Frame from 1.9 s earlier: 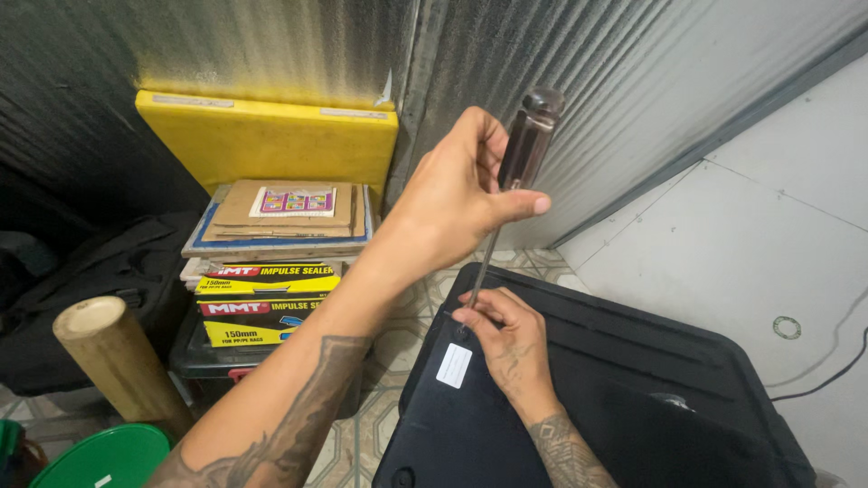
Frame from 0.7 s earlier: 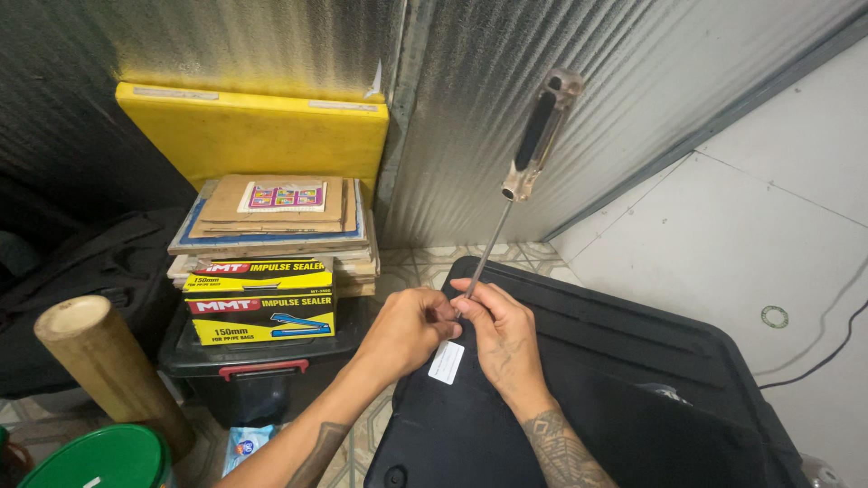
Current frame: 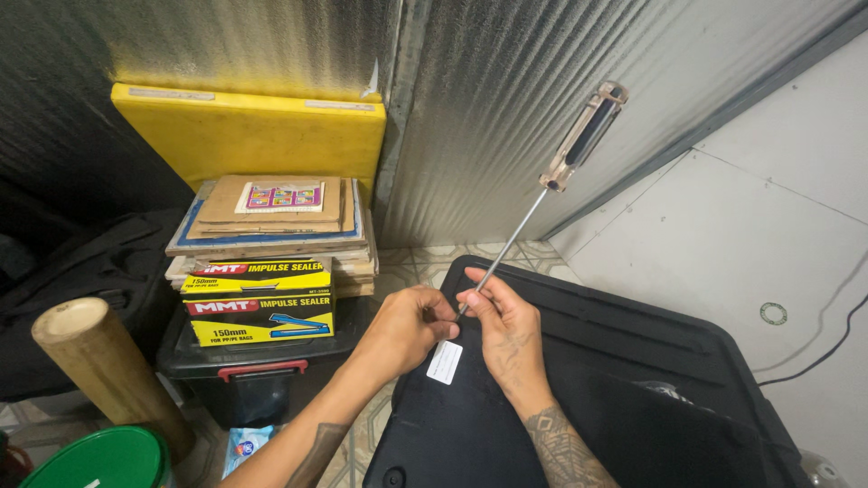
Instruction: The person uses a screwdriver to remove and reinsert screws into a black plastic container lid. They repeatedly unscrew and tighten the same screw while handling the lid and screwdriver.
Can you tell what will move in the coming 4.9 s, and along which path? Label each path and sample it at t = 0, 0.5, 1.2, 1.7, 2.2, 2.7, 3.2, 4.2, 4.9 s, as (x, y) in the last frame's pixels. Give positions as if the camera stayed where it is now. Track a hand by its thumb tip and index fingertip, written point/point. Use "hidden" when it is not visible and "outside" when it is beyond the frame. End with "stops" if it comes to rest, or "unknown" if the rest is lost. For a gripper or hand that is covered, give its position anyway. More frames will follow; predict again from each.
long screwdriver with clear and black handle: (547, 190) (574, 191) (591, 206) (523, 190) (412, 200) (417, 219) (415, 226) (434, 281) (443, 283)
small round black rubber foot: (458, 321) (454, 321) (441, 300) (443, 301) (452, 296) (458, 301) (456, 298) (439, 264) (464, 254)
left hand: (456, 331)/(450, 321) (451, 329)/(451, 315) (426, 299)/(442, 297) (428, 298)/(443, 295) (436, 294)/(451, 290) (445, 299)/(458, 296) (441, 296)/(456, 293) (428, 263)/(437, 262) (451, 252)/(463, 252)
right hand: (470, 293)/(469, 271) (482, 287)/(480, 265) (498, 282)/(487, 268) (489, 290)/(506, 248) (481, 297)/(465, 284) (467, 299)/(461, 288) (465, 305)/(462, 288) (491, 290)/(472, 284) (471, 320)/(438, 307)

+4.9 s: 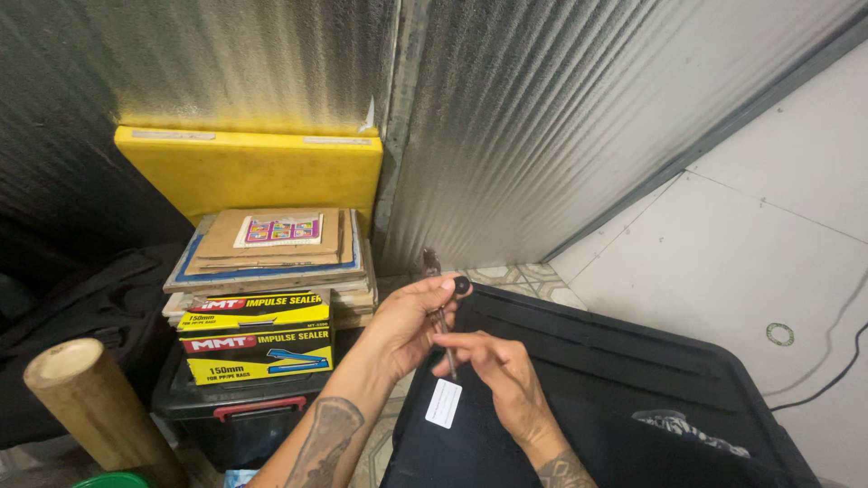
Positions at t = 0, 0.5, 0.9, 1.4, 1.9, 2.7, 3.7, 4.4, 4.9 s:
long screwdriver with clear and black handle: (441, 314) (453, 279) (506, 291) (526, 290) (520, 288) (521, 290) (498, 295) stops
small round black rubber foot: (461, 285) (472, 293) (504, 340) (431, 336) hidden hidden hidden hidden hidden
left hand: (447, 282)/(460, 282) (462, 292)/(473, 290) (494, 336)/(508, 332) (429, 344)/(431, 333) (437, 370)/(439, 354) (439, 365)/(439, 350) (390, 304)/(385, 294) (328, 288)/(326, 283) (310, 305)/(311, 302)
right hand: (468, 353)/(436, 340) (505, 306)/(487, 304) (502, 315)/(484, 304) (525, 308)/(504, 293) (516, 307)/(497, 293) (516, 309)/(497, 296) (494, 312)/(479, 305) (491, 319)/(477, 314) (495, 323)/(479, 317)

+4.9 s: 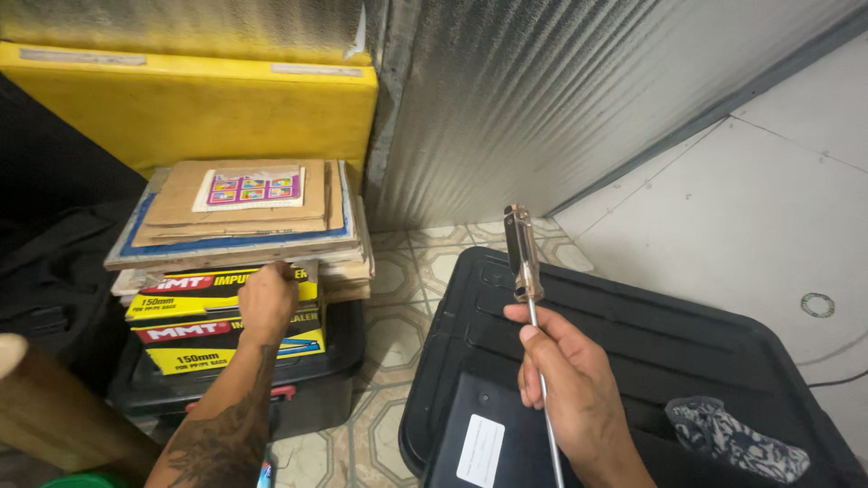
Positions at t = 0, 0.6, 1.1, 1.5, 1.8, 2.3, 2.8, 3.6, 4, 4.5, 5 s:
long screwdriver with clear and black handle: (530, 300) (530, 298) (530, 288) (543, 289) (534, 285) (489, 386) (455, 439) outside outside outside outside
left hand: (289, 279)/(291, 274) (291, 285)/(281, 267) (443, 259)/(444, 273) (563, 279)/(523, 236) (569, 275)/(536, 225) (530, 443)/(521, 330) outside/(486, 430) outside outside outside unknown
right hand: (529, 331)/(505, 317) (530, 329)/(505, 316) (524, 319)/(501, 302) (532, 328)/(504, 309) (511, 355)/(482, 345) outside outside outside outside outside outside

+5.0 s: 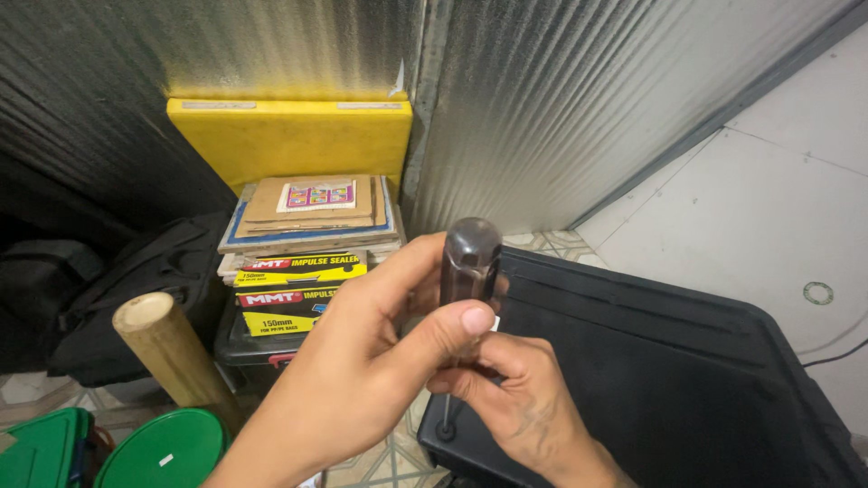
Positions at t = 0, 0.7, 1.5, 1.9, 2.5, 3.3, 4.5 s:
long screwdriver with clear and black handle: (464, 301) (478, 311) (458, 302) (456, 304) (470, 294) (444, 304) (450, 302)
left hand: (484, 323)/(486, 272) (507, 337)/(494, 277) (493, 301)/(451, 261) (495, 314)/(462, 264) (483, 321)/(483, 262) (482, 332)/(479, 242) (504, 287)/(442, 247)
right hand: (441, 375)/(437, 367) (451, 375)/(448, 377) (450, 366)/(433, 366) (436, 375)/(434, 355) (450, 374)/(437, 365) (450, 371)/(457, 310) (453, 346)/(451, 311)

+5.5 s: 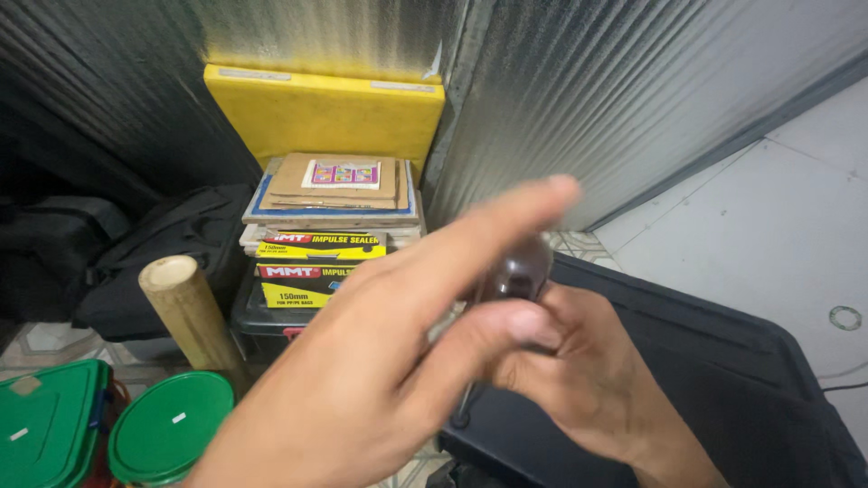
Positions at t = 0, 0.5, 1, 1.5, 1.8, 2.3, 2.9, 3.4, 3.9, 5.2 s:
long screwdriver with clear and black handle: (513, 282) (492, 278) (522, 274) (541, 291) (517, 274) (534, 280) (516, 283) (548, 268) (535, 270) (525, 264)
left hand: (535, 324)/(529, 214) (541, 309)/(519, 221) (542, 307)/(541, 213) (511, 305)/(582, 204) (533, 305)/(539, 211) (527, 316)/(550, 220) (530, 317)/(571, 219) (539, 303)/(572, 210) (539, 301)/(551, 198) (547, 305)/(561, 212)
right hand: (480, 360)/(475, 334) (478, 349)/(474, 300) (495, 341)/(488, 301) (498, 356)/(502, 281) (505, 348)/(491, 299) (494, 359)/(494, 288) (498, 351)/(488, 303) (514, 339)/(503, 296) (507, 347)/(493, 299) (506, 346)/(506, 280)

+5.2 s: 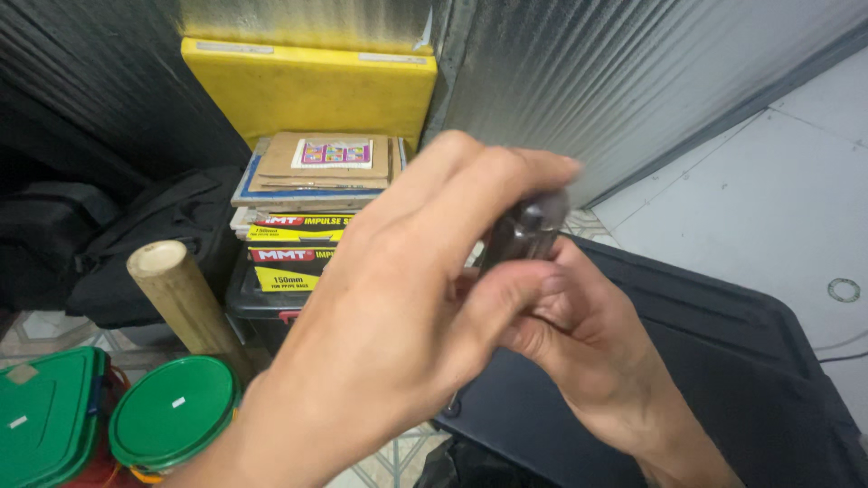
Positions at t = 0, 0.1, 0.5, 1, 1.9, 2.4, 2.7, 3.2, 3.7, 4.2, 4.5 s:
long screwdriver with clear and black handle: (515, 244) (502, 252) (510, 233) (506, 233) (495, 220) (508, 238) (506, 251) (532, 257) (545, 238) (497, 299) (501, 255)
left hand: (537, 287)/(550, 186) (540, 279)/(536, 174) (525, 275)/(552, 176) (531, 271)/(557, 153) (522, 254)/(548, 159) (528, 263)/(562, 180) (536, 270)/(592, 185) (555, 279)/(596, 158) (555, 274)/(599, 166) (535, 271)/(581, 154) (530, 283)/(490, 156)
right hand: (497, 330)/(497, 261) (492, 329)/(501, 258) (498, 319)/(488, 267) (500, 326)/(485, 274) (484, 337)/(480, 279) (491, 332)/(492, 275) (488, 331)/(493, 269) (480, 336)/(482, 280) (476, 337)/(486, 323) (468, 350)/(459, 334) (464, 354)/(460, 319)

